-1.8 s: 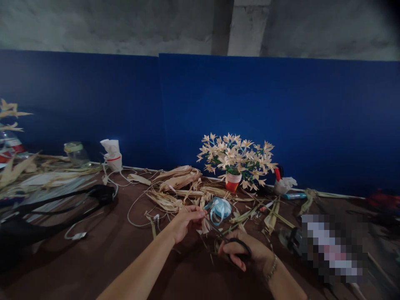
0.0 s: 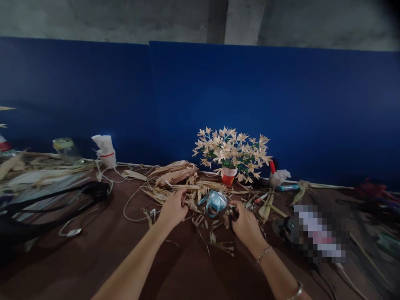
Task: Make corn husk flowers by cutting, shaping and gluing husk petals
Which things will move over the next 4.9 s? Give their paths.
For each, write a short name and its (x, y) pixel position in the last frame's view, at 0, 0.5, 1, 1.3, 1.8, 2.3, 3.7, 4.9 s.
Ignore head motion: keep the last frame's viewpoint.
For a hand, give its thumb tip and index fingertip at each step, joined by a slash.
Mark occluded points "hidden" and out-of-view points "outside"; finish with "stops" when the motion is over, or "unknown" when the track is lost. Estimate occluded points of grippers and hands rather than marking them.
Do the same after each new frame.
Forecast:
black-handled scissors: (230, 213) (230, 217) (226, 225) (229, 234) (233, 235) (234, 240) (231, 270) (231, 270)
left hand: (183, 205)/(188, 189) (210, 239)/(214, 237) (208, 219)/(208, 221) (205, 213)/(205, 215) (206, 225)/(207, 225) (206, 224)/(207, 225) (211, 224)/(213, 225) (212, 221)/(212, 224)
right hand: (229, 216)/(230, 204) (230, 221)/(230, 206) (229, 236)/(227, 224) (237, 246)/(228, 229) (239, 250)/(227, 232) (244, 259)/(233, 238) (221, 225)/(216, 225) (221, 219)/(218, 222)

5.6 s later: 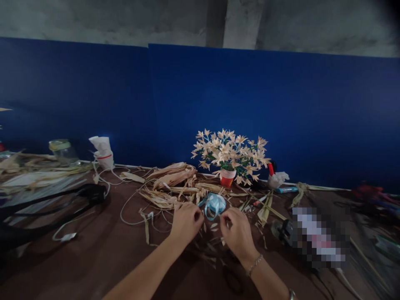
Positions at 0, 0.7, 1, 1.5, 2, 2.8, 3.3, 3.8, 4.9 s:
left hand: (202, 216)/(202, 220) (200, 223)/(205, 225) (199, 227)/(205, 229) (207, 223)/(210, 222) (209, 222)/(210, 226) (202, 220)/(204, 223) (202, 226)/(204, 227) (207, 226)/(210, 224) (207, 220)/(208, 224)
right hand: (224, 218)/(221, 224) (219, 226)/(214, 228) (217, 227)/(212, 229) (216, 223)/(213, 227) (218, 222)/(216, 226) (222, 222)/(220, 226) (219, 225)/(217, 229) (218, 224)/(216, 226) (219, 219)/(217, 221)

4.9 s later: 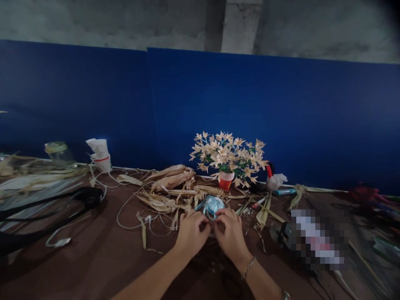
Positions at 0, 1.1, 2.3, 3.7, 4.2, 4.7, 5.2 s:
left hand: (205, 223)/(206, 227) (197, 217)/(202, 215) (209, 226)/(213, 224) (210, 226)/(210, 229) stops
right hand: (217, 222)/(215, 224) (228, 227)/(227, 229) (218, 226)/(216, 229) (217, 226)/(214, 228) (217, 224)/(213, 225) stops

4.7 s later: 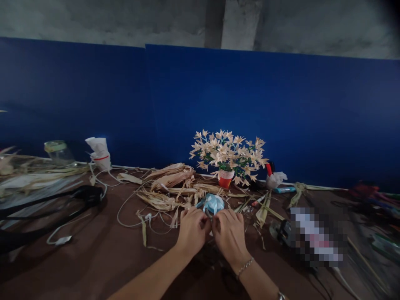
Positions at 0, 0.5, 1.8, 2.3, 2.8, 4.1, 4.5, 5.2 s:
black-handled scissors: (227, 277) (227, 277) (227, 277) (227, 277) (224, 261) (217, 229) (200, 229) (176, 220)
left hand: (208, 220)/(207, 226) (209, 221)/(208, 226) (189, 205)/(189, 209) (186, 208)/(190, 208) (181, 206)/(188, 198) (165, 197)/(164, 198) (162, 195)/(165, 197) (160, 206)/(164, 205)
right hand: (217, 219)/(215, 222) (216, 220)/(215, 224) (220, 224)/(215, 227) (226, 229)/(222, 232) (240, 259)/(226, 254) (212, 232)/(210, 222) (197, 223)/(195, 231) (176, 211)/(173, 222)

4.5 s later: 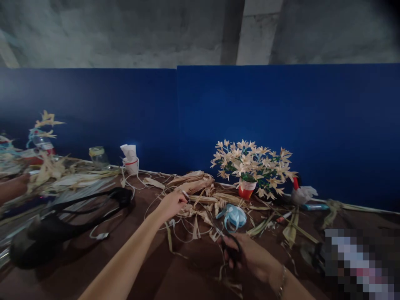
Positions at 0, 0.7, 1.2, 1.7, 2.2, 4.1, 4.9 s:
black-handled scissors: (227, 241) (202, 228) (197, 224) (196, 225) (196, 224) (237, 243) (244, 230)
long corn husk strip: hidden (176, 201) (178, 197) (179, 199) (179, 200) (218, 220) (223, 222)
left hand: (184, 202)/(186, 203) (182, 213)/(186, 212) (185, 215)/(189, 213) (185, 219)/(186, 219) (180, 219)/(181, 219) (228, 225)/(227, 228) (230, 225)/(229, 230)
right hand: (223, 235)/(219, 243) (199, 219)/(196, 230) (197, 217)/(195, 228) (195, 218)/(193, 229) (196, 218)/(193, 228) (237, 246)/(234, 229) (235, 231)/(241, 223)

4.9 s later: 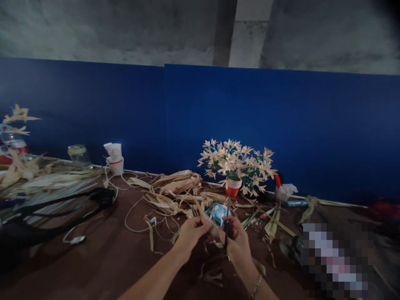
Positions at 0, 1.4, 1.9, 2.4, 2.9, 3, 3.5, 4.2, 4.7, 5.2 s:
black-handled scissors: (226, 227) (216, 240) (219, 241) (219, 244) stops
long corn husk strip: (207, 220) (195, 210) (197, 212) (198, 213) (196, 214) (196, 213) (197, 213) (197, 214) (196, 212) (195, 210)
left hand: (213, 223)/(212, 227) (199, 207)/(198, 209) (199, 208)/(202, 211) (200, 210)/(204, 215) (197, 206)/(199, 213) (196, 206)/(198, 212) (196, 207)/(198, 212) (196, 208)/(198, 212) (197, 207)/(200, 212) (196, 207)/(199, 209)
right hand: (218, 228)/(224, 220) (208, 242)/(209, 242) (211, 247)/(213, 245) (213, 253)/(216, 251) (213, 257)/(215, 251) (213, 258)/(215, 251) (211, 257)/(214, 250) (212, 260)/(212, 251) (213, 257)/(212, 250) (212, 252)/(212, 246)

